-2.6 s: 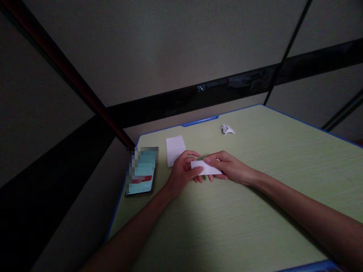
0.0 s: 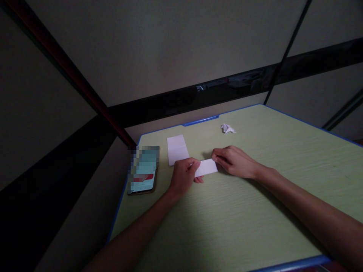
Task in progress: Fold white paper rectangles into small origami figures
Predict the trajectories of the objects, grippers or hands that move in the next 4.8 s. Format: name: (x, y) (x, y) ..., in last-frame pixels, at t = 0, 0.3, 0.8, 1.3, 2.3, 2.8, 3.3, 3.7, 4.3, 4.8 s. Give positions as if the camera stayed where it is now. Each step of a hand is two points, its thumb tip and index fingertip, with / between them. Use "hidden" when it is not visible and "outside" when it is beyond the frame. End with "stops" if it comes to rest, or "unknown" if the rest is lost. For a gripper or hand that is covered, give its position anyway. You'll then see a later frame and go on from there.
creased white paper: (205, 168) (202, 161) (206, 178) (210, 166) (207, 159) (206, 160) (207, 162) (206, 163) (203, 157) (204, 157)
left hand: (200, 162)/(201, 171) (193, 157)/(196, 165) (205, 167)/(202, 179) (201, 166)/(202, 176) (204, 165)/(203, 167) (205, 169)/(204, 156) (203, 171)/(207, 164) (203, 171)/(207, 163) (204, 167)/(199, 156) (205, 166)/(201, 156)
right hand: (219, 159)/(220, 164) (211, 153)/(211, 157) (204, 164)/(214, 173) (210, 153)/(217, 163) (211, 147)/(217, 159) (210, 150)/(210, 152) (209, 152)/(209, 155) (208, 153)/(207, 156) (206, 163)/(203, 148) (206, 161)/(202, 148)

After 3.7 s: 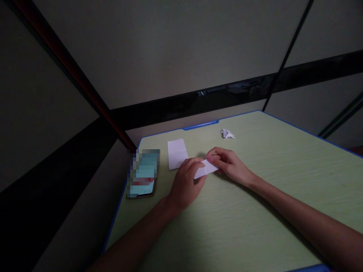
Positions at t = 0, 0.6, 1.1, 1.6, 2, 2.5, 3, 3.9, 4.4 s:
creased white paper: (206, 168) (203, 162) (204, 162) (206, 163) (206, 164) (202, 163) stops
left hand: (203, 176)/(207, 168) (204, 172)/(199, 161) (205, 171)/(201, 161) (205, 170)/(202, 162) (204, 168)/(201, 162) (195, 160)/(195, 157) (195, 161)/(195, 158) stops
right hand: (208, 158)/(207, 161) (206, 168)/(203, 153) (206, 166)/(202, 153) (206, 166)/(202, 154) (208, 166)/(203, 155) (208, 160)/(209, 153) (209, 157)/(213, 152) (211, 156)/(215, 150) (210, 157)/(217, 152)

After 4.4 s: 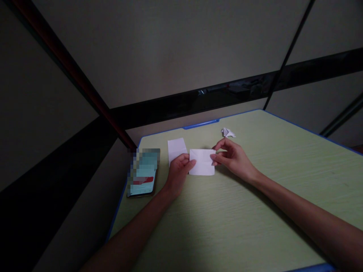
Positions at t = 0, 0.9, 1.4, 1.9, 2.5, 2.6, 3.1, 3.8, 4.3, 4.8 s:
creased white paper: (202, 162) (206, 162) (209, 163) (210, 162) (207, 160) (207, 159) (212, 161) (210, 167) (208, 174) (206, 180)
left hand: (197, 162)/(197, 159) (200, 161)/(199, 154) (202, 164)/(201, 155) (206, 169)/(204, 153) (201, 165)/(198, 166) (199, 163)/(197, 164) (203, 166)/(201, 169) (208, 169)/(206, 169) (205, 168)/(203, 176) (203, 168)/(199, 175)
right hand: (211, 156)/(217, 151) (213, 153)/(211, 155) (215, 152)/(212, 153) (215, 153)/(215, 158) (210, 159)/(213, 151) (210, 161)/(213, 151) (217, 148)/(222, 144) (215, 150)/(218, 150) (211, 159)/(213, 160) (218, 162)/(214, 163)

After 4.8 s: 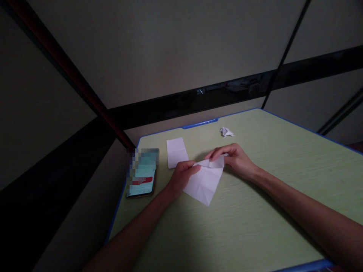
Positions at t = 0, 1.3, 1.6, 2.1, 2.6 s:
creased white paper: (205, 179) (209, 186) (210, 190) (214, 188) (211, 182)
left hand: (202, 168)/(199, 174) (209, 170)/(208, 176) (207, 169)/(205, 177) (207, 172)/(205, 176) (205, 169)/(204, 173)
right hand: (217, 161)/(213, 162) (215, 166)/(211, 165) (212, 170)/(206, 164) (210, 167)/(208, 159) (209, 170)/(206, 160)

